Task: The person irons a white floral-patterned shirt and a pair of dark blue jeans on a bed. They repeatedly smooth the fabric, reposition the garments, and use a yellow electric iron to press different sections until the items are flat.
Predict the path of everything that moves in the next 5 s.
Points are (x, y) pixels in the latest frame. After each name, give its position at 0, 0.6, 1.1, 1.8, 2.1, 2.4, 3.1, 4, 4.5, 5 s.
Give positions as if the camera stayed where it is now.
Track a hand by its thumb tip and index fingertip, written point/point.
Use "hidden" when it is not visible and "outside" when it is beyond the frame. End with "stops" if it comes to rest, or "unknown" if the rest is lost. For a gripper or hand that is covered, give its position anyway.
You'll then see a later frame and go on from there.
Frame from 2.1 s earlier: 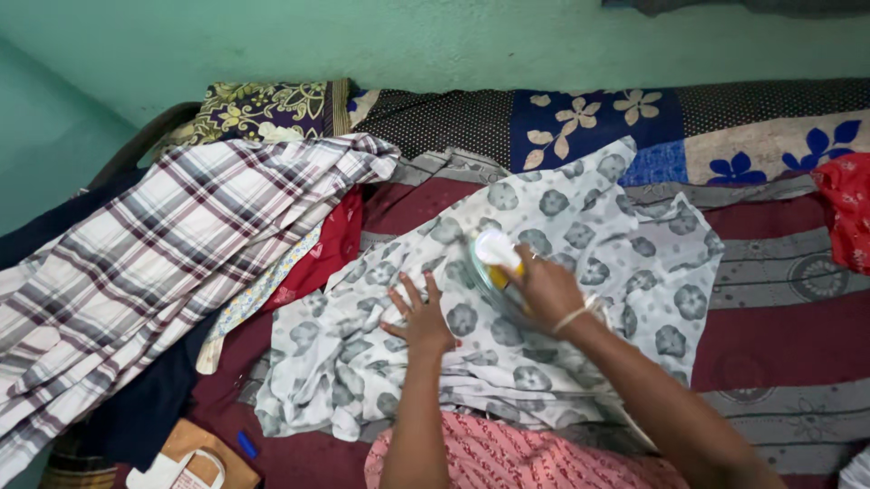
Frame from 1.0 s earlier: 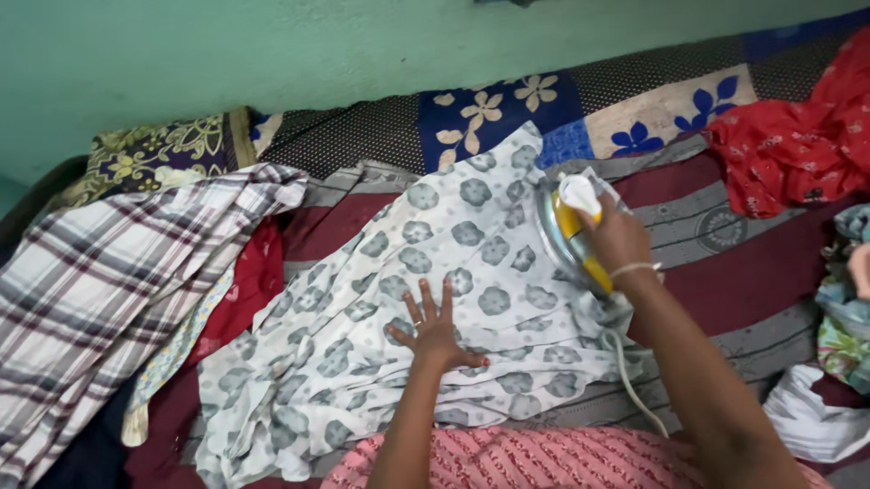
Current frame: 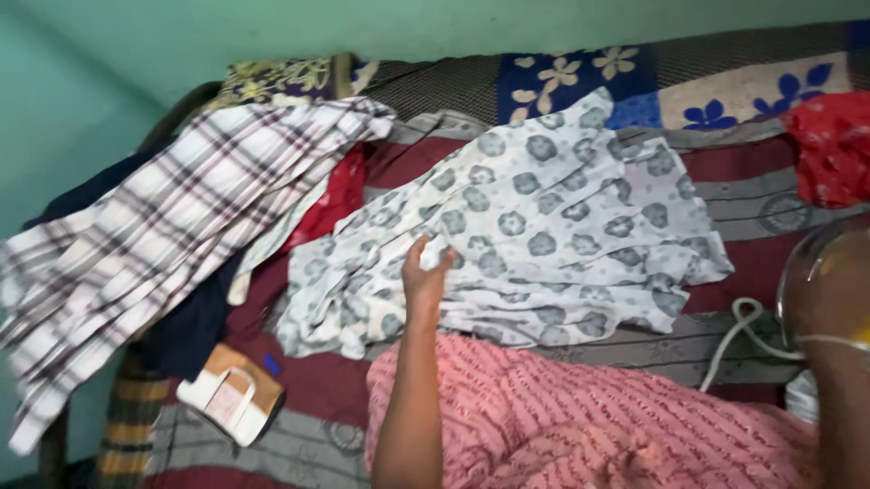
white floral-patterned shirt: (496, 244) (486, 238) (466, 215) (444, 261) (433, 290) (437, 276) hidden outside (172, 198) (201, 211)
left hand: (454, 257)/(423, 240) (426, 278)/(421, 289) (448, 255)/(441, 255) (382, 260)/(377, 234) (330, 228)/(332, 213) (330, 154)/(301, 146) (284, 81)/(232, 37) outside (160, 237)/(161, 242) (405, 281)/(377, 270)

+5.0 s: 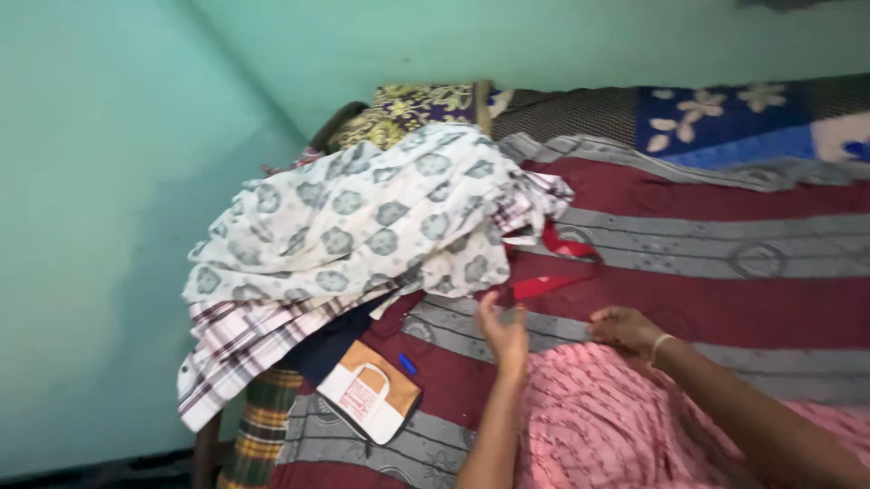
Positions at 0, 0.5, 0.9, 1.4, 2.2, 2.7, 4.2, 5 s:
dark blue jeans: hidden hidden outside outside outside outside (659, 268) outside
left hand: (520, 308)/(491, 296) (639, 329)/(609, 292) (781, 378)/(763, 323) outside outside outside (674, 331)/(681, 302) outside
right hand: (590, 323)/(587, 319) (851, 372)/(840, 345) outside outside outside outside outside (868, 431)/(842, 332)

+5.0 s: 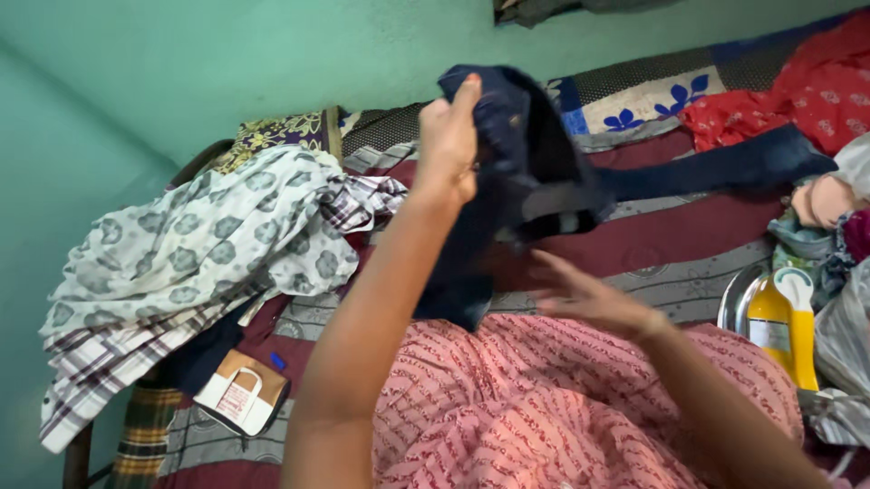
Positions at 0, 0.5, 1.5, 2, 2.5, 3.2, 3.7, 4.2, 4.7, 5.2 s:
dark blue jeans: (510, 177) (548, 77) (420, 144) (514, 205) (490, 240) (471, 232) (475, 236) (482, 226) (483, 242) (484, 212)
left hand: (473, 80)/(486, 94) outside (224, 160)/(238, 146) (369, 245)/(372, 235) (448, 265)/(408, 236) (478, 275)/(454, 243) (475, 266)/(463, 235) (494, 286)/(461, 242) (507, 275)/(494, 230) (513, 236)/(506, 245)
right hand: (544, 306)/(545, 249) (706, 46)/(711, 21) (568, 156)/(598, 130) (587, 214)/(608, 203) (576, 230)/(574, 226) (532, 98)/(531, 79) (543, 191)/(571, 163) (632, 167)/(652, 148) (600, 244)/(594, 247) (695, 190)/(757, 185)

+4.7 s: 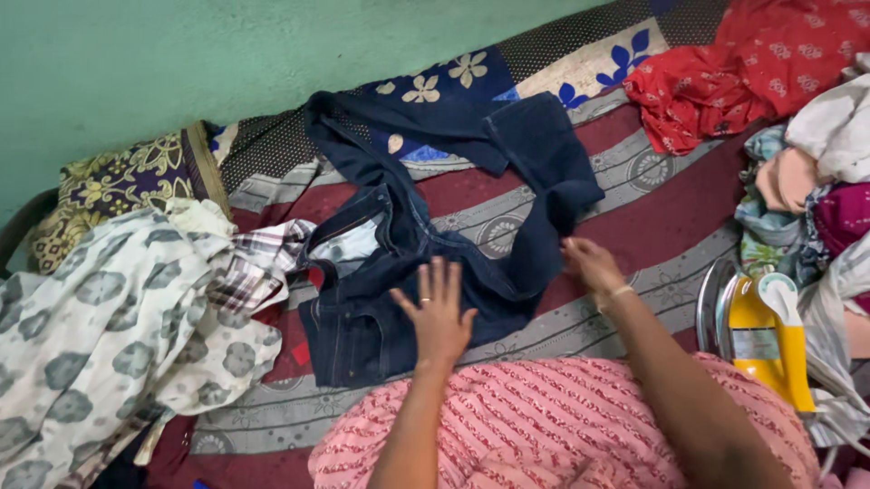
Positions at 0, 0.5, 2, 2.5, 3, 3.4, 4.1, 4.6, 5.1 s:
dark blue jeans: (442, 278) (440, 269) (490, 291) (470, 296) (428, 272) (416, 281) (415, 276) (385, 315) (387, 309)
left hand: (478, 314)/(453, 266) (479, 276)/(473, 286) (366, 350)/(351, 362) (328, 281)/(317, 281) (243, 246)/(220, 232) (339, 241)/(342, 202) (369, 344)/(302, 307) (264, 358)/(238, 336) (502, 278)/(489, 237)
right hand: (570, 242)/(562, 243) (688, 189)/(761, 175) (623, 240)/(657, 203) (459, 384)/(445, 323) (403, 392)/(384, 340) (433, 309)/(420, 290) (535, 250)/(551, 222) (573, 243)/(571, 226) (668, 185)/(708, 162)

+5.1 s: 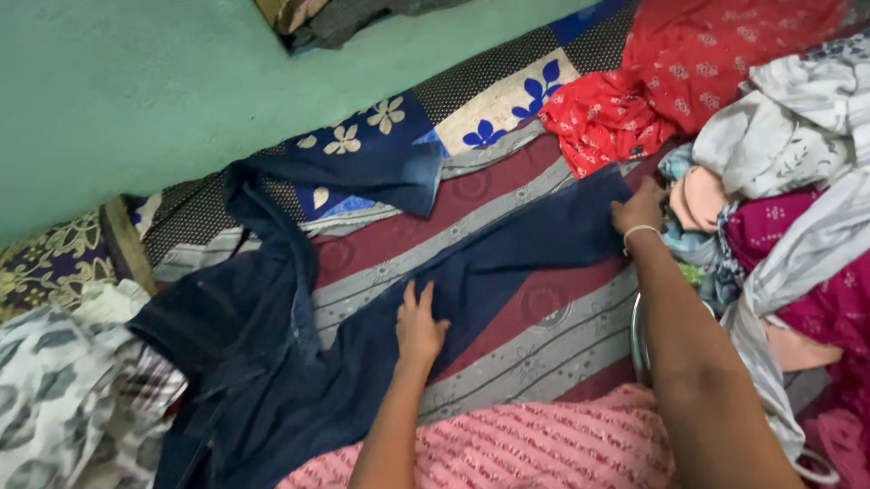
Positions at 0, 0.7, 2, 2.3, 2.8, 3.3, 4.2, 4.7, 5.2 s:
yellow electric iron: (643, 340) (643, 340) (643, 340) (643, 340) (643, 340) (691, 356) (546, 238) (617, 202) (610, 254)
left hand: (445, 323)/(428, 282) (435, 337)/(402, 295) (444, 371)/(466, 351) (464, 360)/(431, 296) (471, 358)/(417, 293) (482, 364)/(401, 307) (475, 364)/(394, 307) (474, 362)/(393, 307) (483, 356)/(403, 301)
right hand: (607, 206)/(641, 181) (531, 192)/(550, 151) (618, 207)/(642, 177) (528, 236)/(537, 200) (644, 229)/(665, 202) (682, 326)/(692, 331) (537, 211)/(539, 180) (624, 166)/(640, 136) (605, 210)/(615, 180)

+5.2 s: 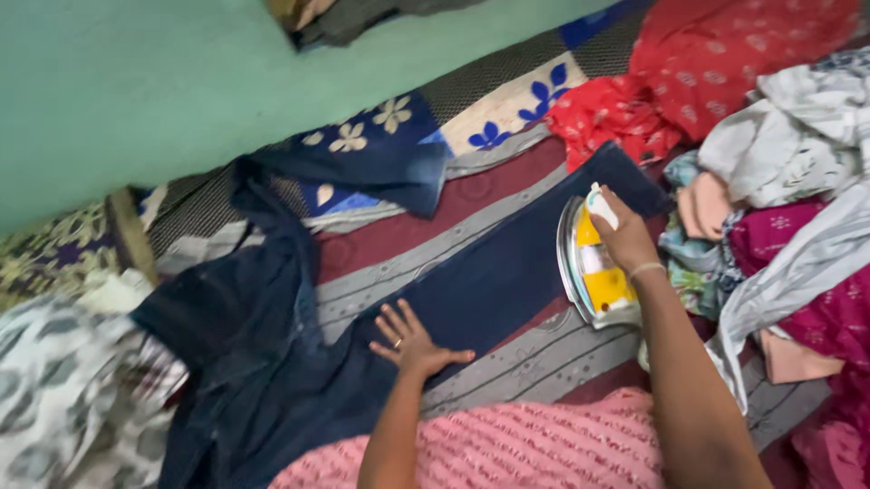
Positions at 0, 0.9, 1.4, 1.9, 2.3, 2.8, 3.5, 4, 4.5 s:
yellow electric iron: (598, 261) (373, 363) (298, 419) (340, 381) (438, 324) (620, 362) (710, 387) stops
dark blue jeans: (333, 367) (340, 366) (335, 368) (341, 362) (336, 360) (335, 360) (340, 356) (383, 342) (393, 325)
left hand: (473, 357)/(396, 301) (333, 383)/(326, 348) (309, 371)/(303, 351) (331, 379)/(300, 350) (333, 380)/(299, 346) (386, 392)/(373, 356) (400, 414)/(400, 373) (491, 400)/(500, 350) (473, 451)/(458, 448)
right hand: (594, 218)/(604, 191) (431, 290)/(430, 265) (384, 342)/(387, 313) (416, 311)/(418, 281) (478, 264)/(477, 233) (621, 297)/(622, 265) (539, 279)/(564, 251) (641, 190)/(670, 159) (549, 279)/(549, 241)

